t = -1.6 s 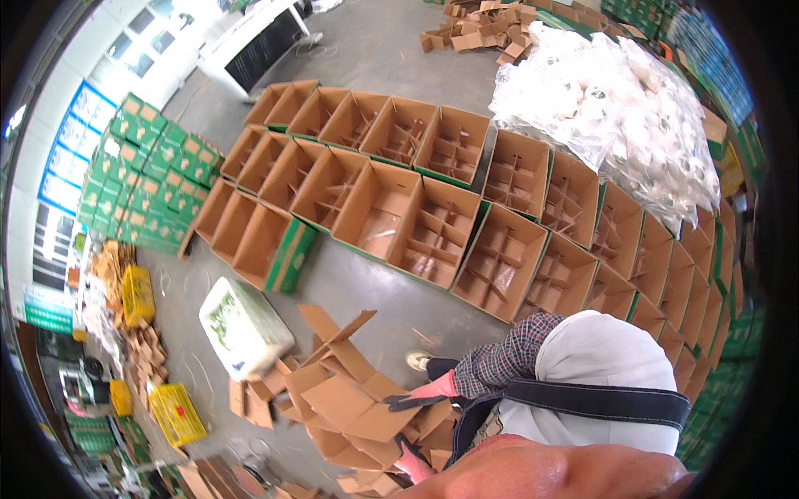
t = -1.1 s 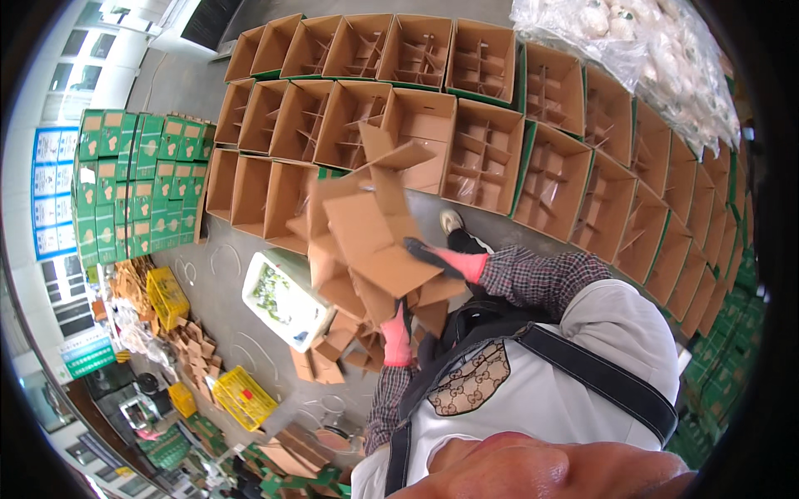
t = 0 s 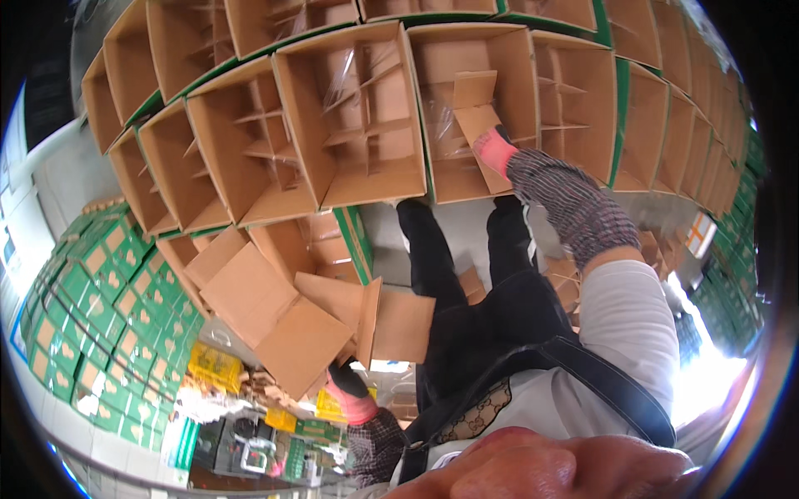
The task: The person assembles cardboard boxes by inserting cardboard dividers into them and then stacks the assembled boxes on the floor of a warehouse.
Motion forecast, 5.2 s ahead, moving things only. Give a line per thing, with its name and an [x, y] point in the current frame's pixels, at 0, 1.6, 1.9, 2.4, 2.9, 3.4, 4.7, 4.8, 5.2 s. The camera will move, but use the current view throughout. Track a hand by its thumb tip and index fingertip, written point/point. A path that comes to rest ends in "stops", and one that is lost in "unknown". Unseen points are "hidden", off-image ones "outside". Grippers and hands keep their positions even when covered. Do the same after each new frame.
brown cardboard divider: [478, 128] [277, 204] stops
brown cardboard divider: [268, 312] [316, 246] [309, 322] [337, 305] [329, 265] [315, 244] stops
brown cardboard divider: [368, 318] [356, 321] [339, 369] [327, 391] [304, 369] [218, 307] [248, 256] [247, 256] [252, 251]
left hand: [340, 363]/[328, 348] [400, 334]/[380, 324] [415, 363]/[394, 353] [355, 394]/[341, 386] [316, 384]/[306, 378] [248, 292]/[246, 283] [270, 265]/[253, 259] [268, 259]/[250, 256] [263, 261]/[253, 256]
right hand: [487, 152]/[482, 148] [396, 348]/[343, 300] [363, 351]/[320, 322] [328, 282]/[322, 266] [318, 235]/[317, 225] [336, 288]/[330, 271] [361, 310]/[360, 304] [359, 311]/[359, 306] [347, 314]/[348, 307]

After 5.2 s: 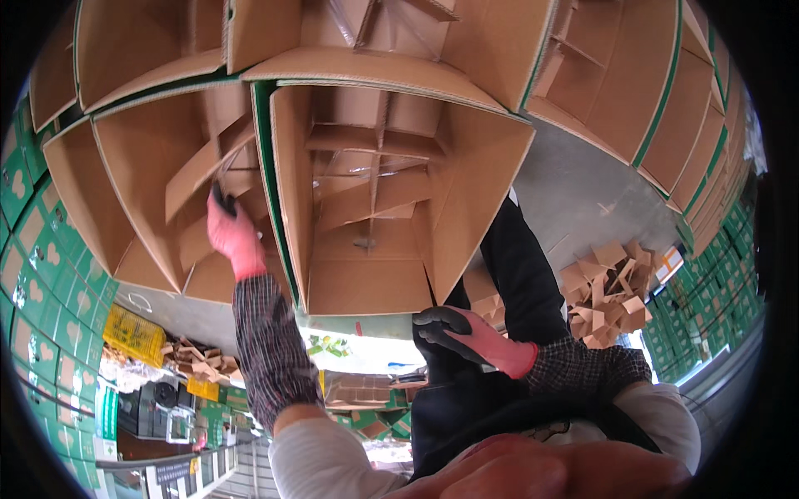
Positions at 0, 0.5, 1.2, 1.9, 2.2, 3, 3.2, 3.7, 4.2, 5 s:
brown cardboard divider: [218, 175] [205, 160] hidden hidden hidden [199, 196] stops
brown cardboard divider: hidden hidden [535, 317] [535, 331] [576, 335] hidden hidden hidden hidden hidden
brown cardboard divider: hidden hidden [504, 318] [540, 321] [613, 317] [201, 372] [211, 368] [259, 318] hidden hidden
left hand: [230, 199]/[212, 188] [230, 161]/[197, 153] [548, 309]/[550, 289] [551, 299]/[548, 294] [599, 318]/[609, 310] [314, 438]/[302, 414] [341, 433]/[324, 408] [359, 444]/[330, 399] unknown
right hand: [438, 330]/[431, 315] [415, 326]/[407, 306] [523, 318]/[521, 320] [520, 342]/[519, 339] [568, 344]/[566, 338] unknown

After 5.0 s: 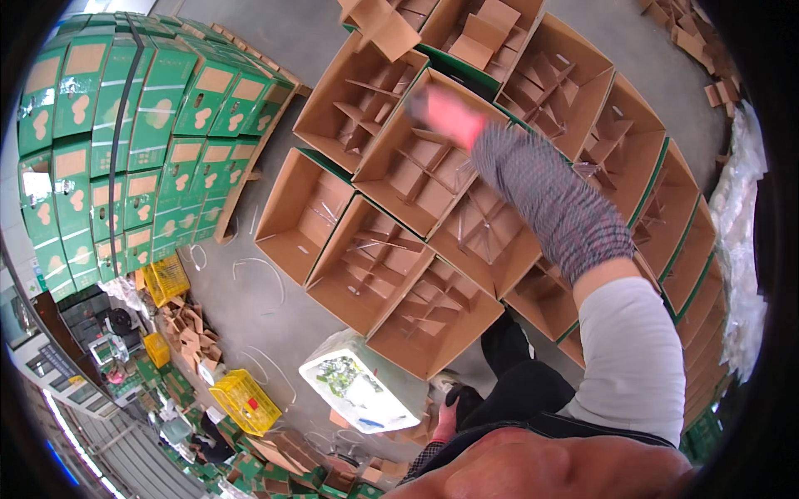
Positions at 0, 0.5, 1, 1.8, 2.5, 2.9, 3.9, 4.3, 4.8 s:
brown cardboard divider: [484, 34] [484, 34] [475, 24] [460, 9] [499, 28] stops
brown cardboard divider: hidden hidden hidden hidden hidden hidden [412, 425] [433, 448] [301, 371]
left hand: [458, 394]/[459, 388] [445, 306]/[421, 292] [384, 160]/[372, 151] [382, 168]/[371, 159] [386, 159]/[374, 152] [385, 156]/[367, 144] [429, 418]/[418, 422] [442, 453]/[440, 453] [331, 391]/[320, 384]
right hand: [434, 100]/[434, 101] [496, 254]/[498, 244] [463, 33]/[463, 26] outside [447, 216]/[441, 195] [453, 209]/[452, 198] [511, 408]/[511, 398] [502, 424]/[503, 418] [469, 391]/[470, 378]

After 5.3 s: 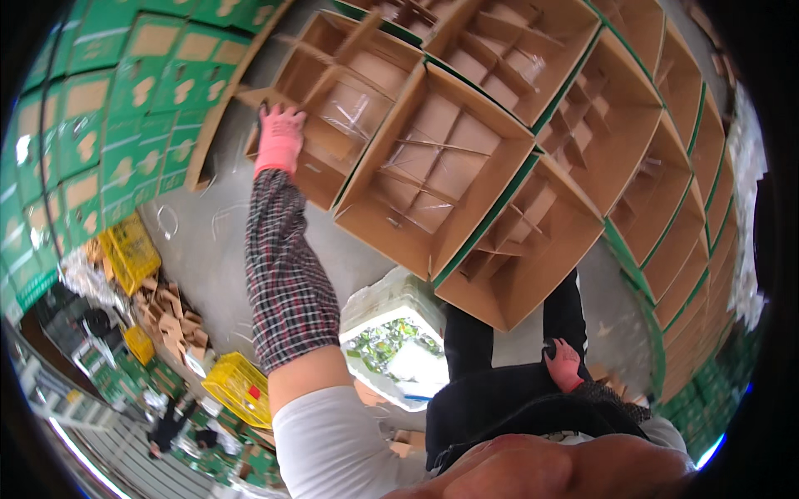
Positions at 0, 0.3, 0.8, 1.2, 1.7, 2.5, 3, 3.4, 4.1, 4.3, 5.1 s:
brown cardboard divider: [312, 87] [323, 112] [329, 101] [349, 96] [364, 100] stops
left hand: [295, 129]/[302, 119] [312, 160]/[320, 145] [328, 137]/[312, 113] [335, 107]/[330, 106] [366, 139]/[357, 127] [516, 287]/[511, 261] [451, 70]/[418, 34] [432, 53]/[414, 30] [441, 66]/[426, 49] [435, 67]/[425, 54] [432, 83]/[420, 72]
right hand: [547, 349]/[553, 339] [517, 371]/[525, 360] [517, 364]/[521, 353] [519, 369]/[528, 353] [531, 291]/[535, 285] [563, 309]/[569, 298] [633, 81]/[635, 60] outside outside outside outside

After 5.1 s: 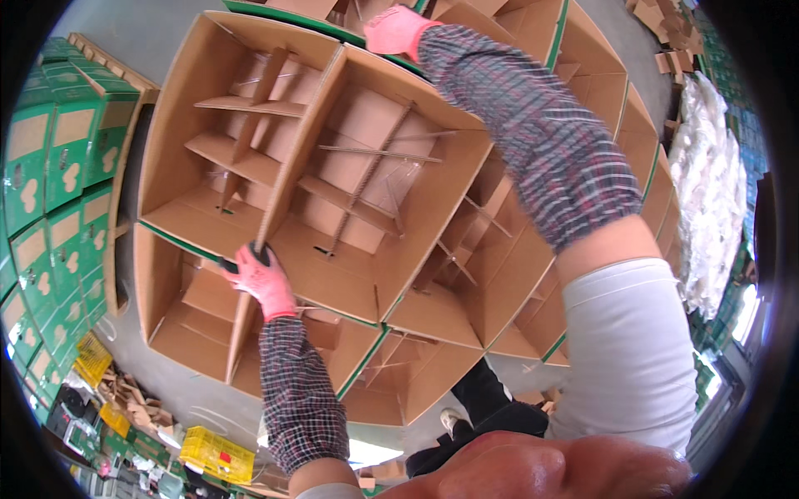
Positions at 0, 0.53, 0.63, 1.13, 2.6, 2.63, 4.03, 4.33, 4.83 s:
brown cardboard divider: [353, 15] outside outside outside outside outside outside outside hidden
row of four open green cardboard boxes: [625, 354] [625, 354] [625, 354] [625, 354] [611, 353] [614, 356] [614, 408] [511, 418] [197, 140]
left hand: [264, 252]/[247, 246] [245, 243]/[224, 235] [246, 241]/[222, 232] [492, 395]/[493, 378] [601, 351]/[602, 342] [602, 354]/[603, 345] outside/[491, 498] outside [195, 390]/[182, 376]
right hand: [366, 37]/[370, 35] [403, 154]/[391, 116] [457, 299]/[450, 278] [553, 397]/[553, 394] [606, 366]/[606, 367] [609, 369]/[609, 370] [676, 367]/[684, 355] [697, 309]/[714, 276] outside

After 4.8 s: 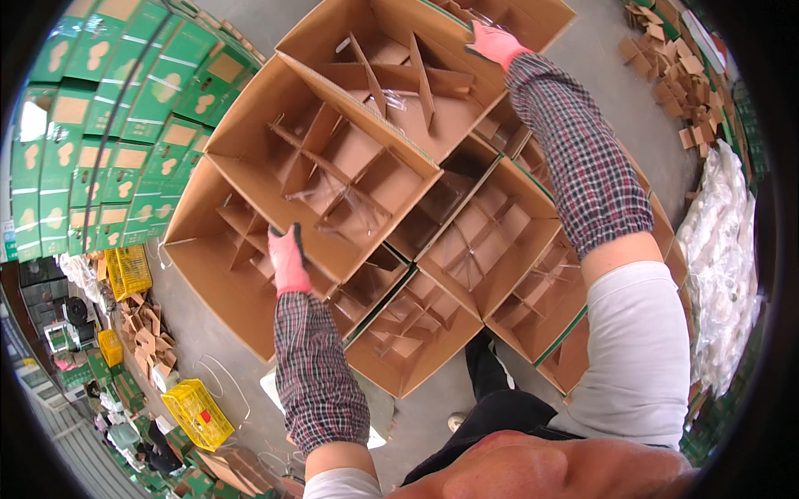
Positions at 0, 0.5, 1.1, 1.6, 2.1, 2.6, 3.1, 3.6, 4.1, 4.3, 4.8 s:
row of four open green cardboard boxes: [356, 119] [352, 124] [380, 132] stops
row of five open green cardboard boxes: [671, 386] [671, 386] [671, 386] [671, 386] [671, 386] [671, 386] [675, 383] [669, 381] [679, 391] [687, 400] [683, 429]
left hand: [293, 226]/[286, 221] [294, 213]/[287, 210] [447, 391]/[446, 390] [508, 394]/[505, 388] [592, 460]/[592, 451] [623, 409]/[617, 404] [651, 363]/[653, 344] [653, 347]/[662, 336] [662, 367]/[661, 361] [668, 387]/[666, 381] [644, 450]/[641, 443]
right hand: [468, 44]/[472, 24] [436, 73]/[442, 42] [558, 453]/[561, 453] [492, 483]/[489, 480] [516, 494]/[517, 491] [604, 464]/[602, 462] [653, 427]/[656, 427] [654, 414]/[651, 414] [664, 423]/[663, 422] [673, 428]/[673, 426] [691, 435]/[693, 430]

